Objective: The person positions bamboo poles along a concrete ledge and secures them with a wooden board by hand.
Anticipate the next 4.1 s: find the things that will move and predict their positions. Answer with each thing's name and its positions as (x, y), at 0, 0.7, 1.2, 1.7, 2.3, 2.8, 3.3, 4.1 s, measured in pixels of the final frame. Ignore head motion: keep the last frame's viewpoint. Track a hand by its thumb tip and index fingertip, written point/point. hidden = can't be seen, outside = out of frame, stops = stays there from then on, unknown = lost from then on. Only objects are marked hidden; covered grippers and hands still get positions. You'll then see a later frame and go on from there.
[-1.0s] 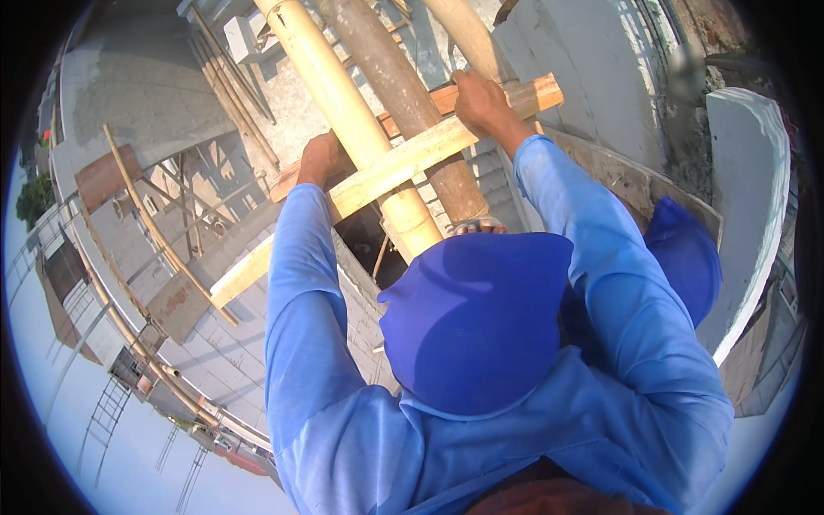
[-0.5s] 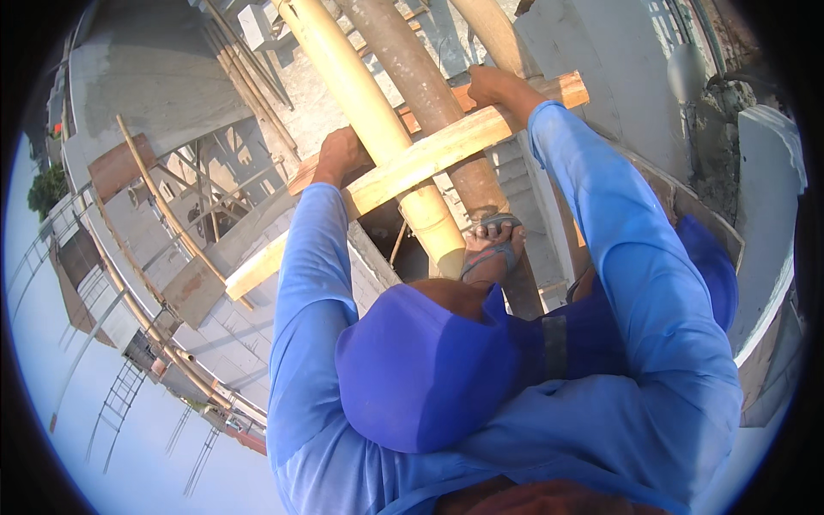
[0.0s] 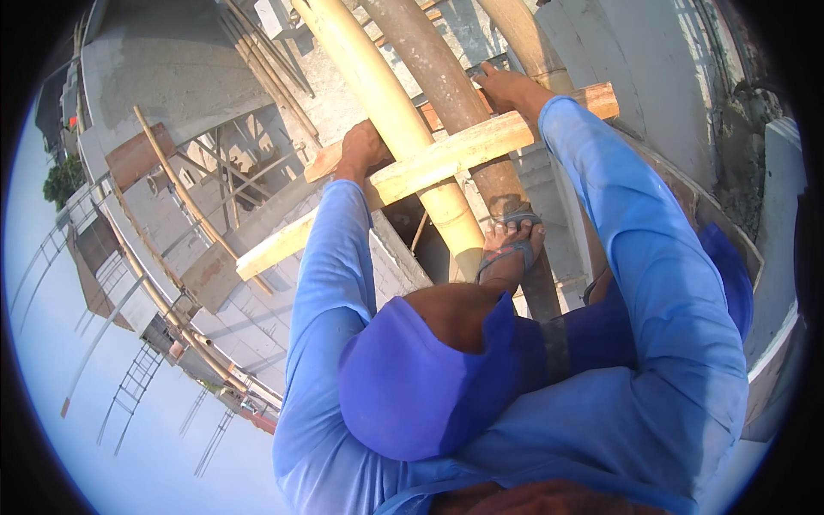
long pale wooden board: (427, 166) (427, 166) (427, 166) (433, 173) (455, 168) (466, 166) stops
thin tie wire: hidden hidden hidden (419, 154) (437, 150) stops
left hand: (394, 145)/(382, 131) (395, 145)/(390, 131) (379, 138)/(361, 131) (398, 181)/(371, 157) (422, 191)/(398, 170) stops
right hand: (506, 115)/(478, 76) (490, 94)/(476, 84) (503, 91)/(491, 84) (497, 92)/(493, 88) (498, 91)/(488, 78) (493, 95)/(475, 82) (495, 101)/(478, 83) (503, 112)/(467, 91)

